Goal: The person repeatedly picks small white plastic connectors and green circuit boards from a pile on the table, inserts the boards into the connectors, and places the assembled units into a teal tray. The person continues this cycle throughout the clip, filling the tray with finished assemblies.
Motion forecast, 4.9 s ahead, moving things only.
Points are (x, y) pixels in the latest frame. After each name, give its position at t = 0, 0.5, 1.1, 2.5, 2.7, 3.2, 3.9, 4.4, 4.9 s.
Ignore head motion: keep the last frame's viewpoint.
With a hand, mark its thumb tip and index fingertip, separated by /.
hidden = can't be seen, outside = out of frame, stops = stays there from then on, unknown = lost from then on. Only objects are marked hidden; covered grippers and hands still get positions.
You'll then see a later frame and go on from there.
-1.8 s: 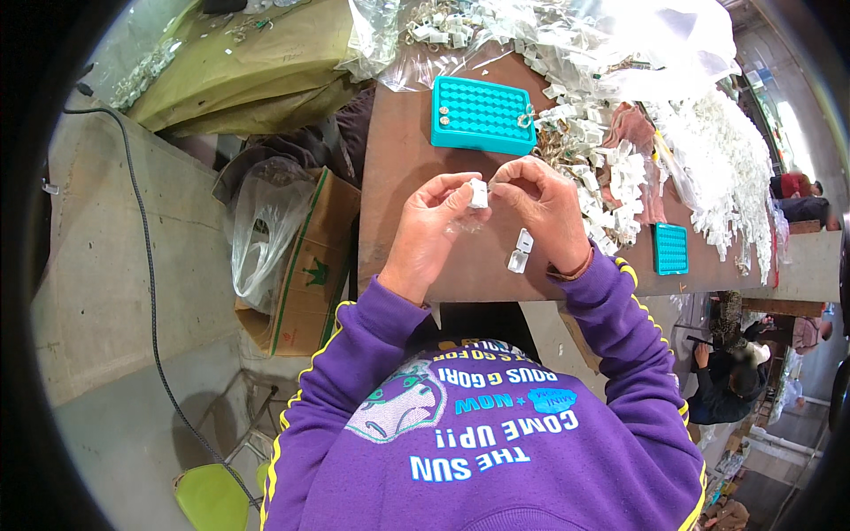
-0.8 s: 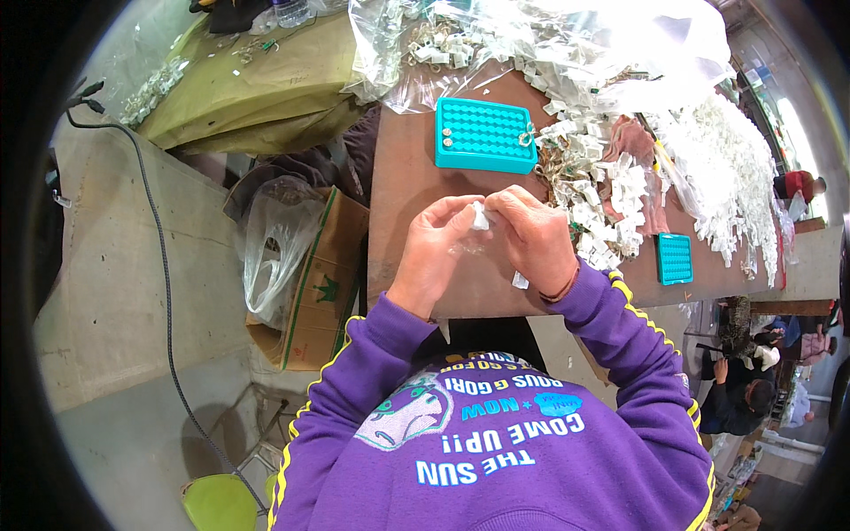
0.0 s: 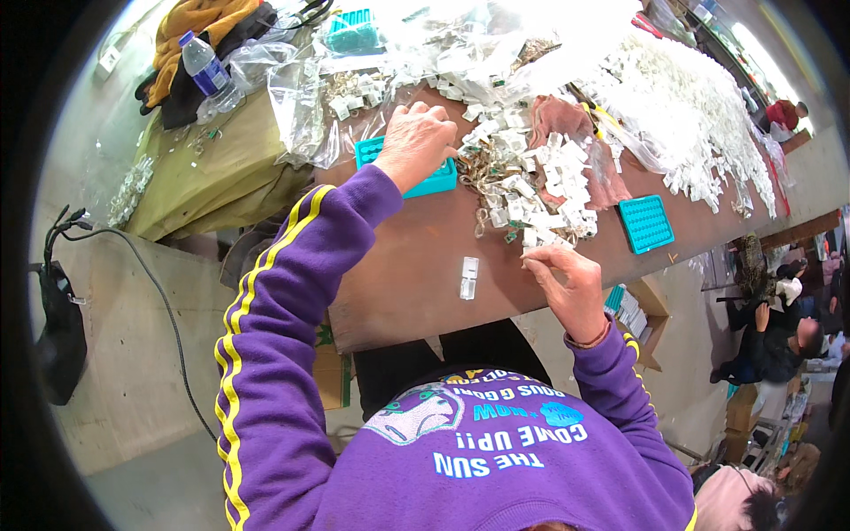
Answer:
white hinged plastic battery case: (469, 279) (469, 279) (469, 279) (443, 249) (425, 243) (413, 252) (414, 250) (437, 272) (401, 256)
green circuit board with coiled wire: hidden (478, 180) (461, 201) (490, 245) (461, 244) (452, 259) (448, 291) (443, 338) (434, 303)
left hand: (450, 152)/(441, 142) (460, 152)/(453, 144) (454, 202)/(472, 205) (446, 252)/(444, 246) (421, 255)/(423, 247) (408, 259)/(416, 243) (419, 267)/(411, 258) (431, 296)/(426, 285) (402, 269)/(393, 265)
right hand: (531, 263)/(530, 257) (496, 191)/(494, 185) (476, 199)/(462, 182) (489, 230)/(483, 225) (460, 231)/(450, 231) (447, 240)/(435, 241) (430, 267)/(428, 267) (438, 297)/(436, 291) (433, 261)/(423, 271)

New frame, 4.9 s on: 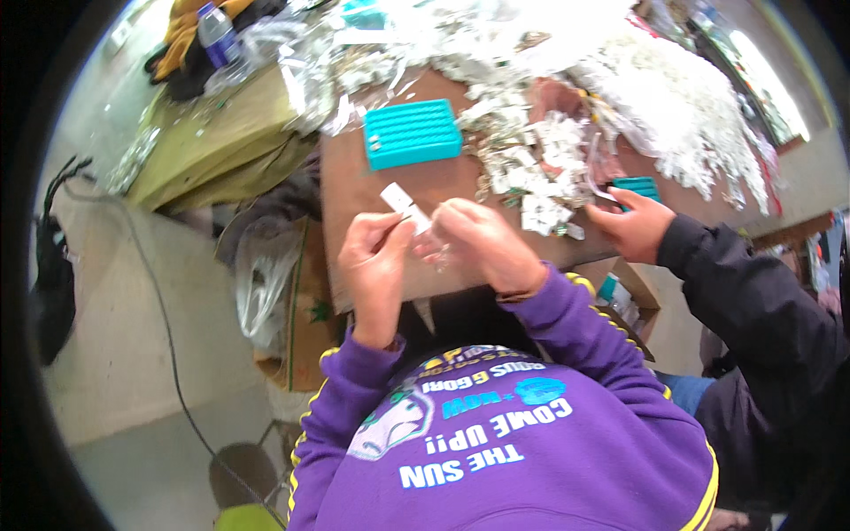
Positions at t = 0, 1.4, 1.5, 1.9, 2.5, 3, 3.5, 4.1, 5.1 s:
white hinged plastic battery case: (406, 210) (359, 175) (363, 174) (363, 171) (365, 169) (369, 169) (363, 170) (356, 174) (371, 168)
teal plastic battery tray: (412, 129) (412, 129) (412, 129) (412, 129) (412, 129) (412, 129) (412, 129) (407, 124) (444, 221)
silver button battery: (376, 146) (376, 146) (376, 146) (376, 146) (380, 146) (376, 174) hidden hidden hidden
left hand: (407, 223)/(398, 219) (358, 182)/(363, 181) (360, 182)/(365, 180) (361, 181)/(367, 177) (364, 180)/(369, 175) (370, 180)/(376, 176) (366, 181)/(374, 178) (347, 186)/(356, 183) (362, 180)/(371, 175)
right hand: (439, 212)/(427, 226) (401, 147)/(400, 140) (386, 137)/(386, 129) (386, 135)/(385, 129) (386, 146)/(386, 142) (390, 178)/(383, 171) (386, 180)/(375, 164) (424, 159)/(388, 93) (449, 110)/(445, 105)

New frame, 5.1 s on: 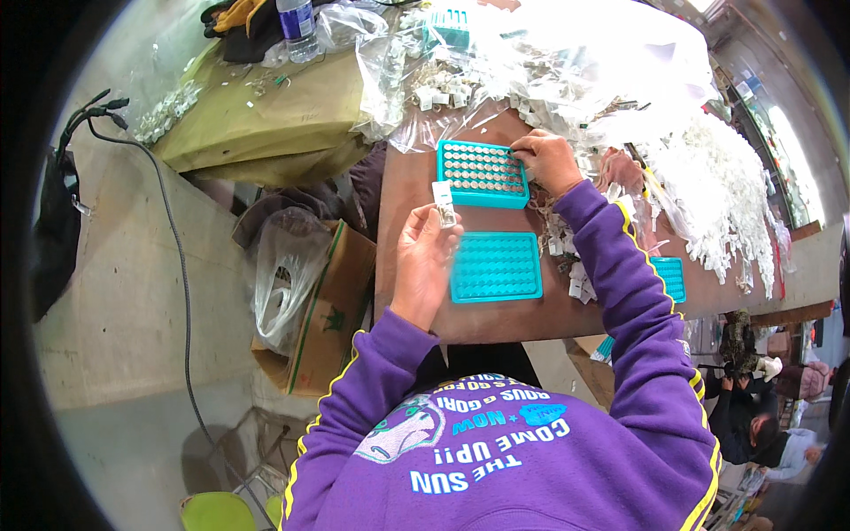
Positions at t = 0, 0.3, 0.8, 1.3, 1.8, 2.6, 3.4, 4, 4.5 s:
white hinged plastic battery case: (444, 204) (446, 204) (457, 209) (445, 208) (481, 233) (469, 225) (449, 216) stops
silver button battery: (513, 153) (510, 152) (458, 217) hidden hidden hidden hidden hidden hidden
left hand: (428, 212)/(436, 207) (433, 212)/(439, 207) (445, 217)/(451, 212) (435, 218)/(442, 211) (461, 224)/(481, 216) (451, 223)/(463, 212) (431, 214)/(440, 202) stops
right hand: (517, 154)/(513, 148) (511, 155)/(512, 149) (468, 215)/(470, 209) (464, 222)/(457, 202) (490, 242)/(489, 224) (582, 237)/(587, 211) (552, 174)/(552, 169) (551, 167)/(551, 163) (571, 177)/(564, 173)

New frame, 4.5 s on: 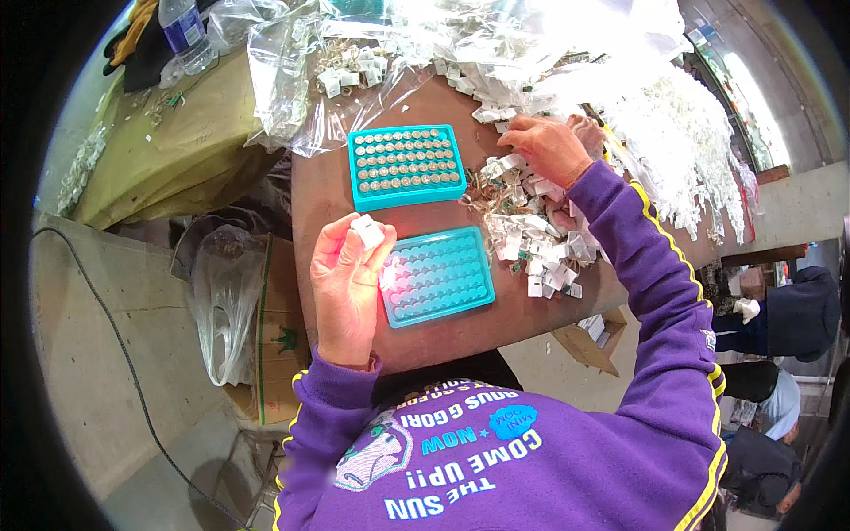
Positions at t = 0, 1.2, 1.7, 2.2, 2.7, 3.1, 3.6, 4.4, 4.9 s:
white hinged plastic battery case: (368, 231) (390, 231) (395, 236) (398, 239) (403, 241) (399, 240) (402, 243) hidden hidden
teal plastic battery tray: (436, 276) (436, 276) (436, 276) (436, 276) (436, 276) (436, 276) (436, 276) (435, 278) (428, 259)
left hand: (345, 234)/(355, 216) (371, 237)/(378, 217) (375, 227)/(386, 215) (380, 229)/(391, 217) (388, 230)/(396, 219) (382, 231)/(394, 223) (381, 232)/(393, 225) (387, 102)/(384, 57) (407, 305)/(410, 245)
right hand: (517, 147)/(508, 143) (477, 186)/(480, 180) (418, 222)/(408, 220) (411, 224)/(403, 216) (418, 229)/(410, 222) (415, 233)/(417, 228) (424, 240)/(416, 235) (507, 289)/(515, 273) (476, 308)/(473, 285)

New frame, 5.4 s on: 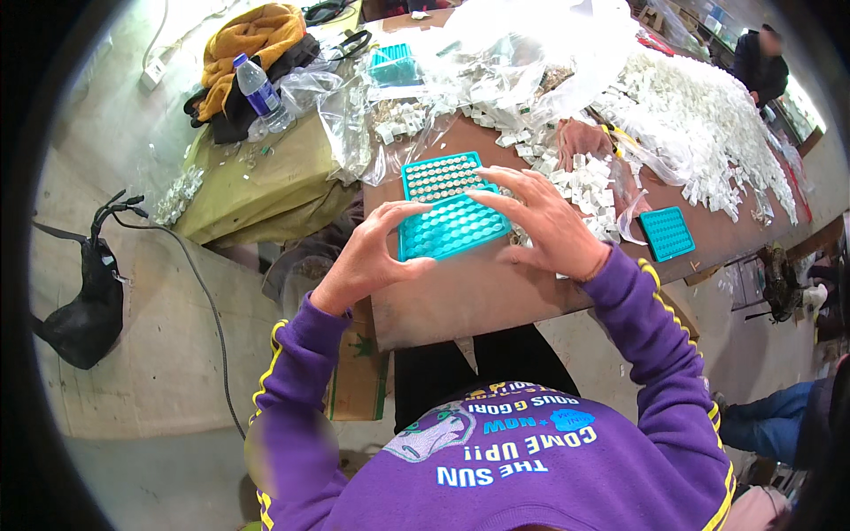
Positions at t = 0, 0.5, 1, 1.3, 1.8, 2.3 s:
teal plastic battery tray: (453, 226) (442, 186) (445, 180) (448, 181) stops
left hand: (422, 265)/(425, 206) (421, 231)/(419, 180) (426, 215)/(431, 170) (423, 220)/(431, 176) (448, 210)/(453, 150) (463, 207)/(457, 155)
right hand: (508, 245)/(484, 198) (492, 187)/(472, 175) (494, 180)/(475, 173) (519, 165)/(497, 156) (573, 190)/(556, 175) (605, 251)/(597, 240)

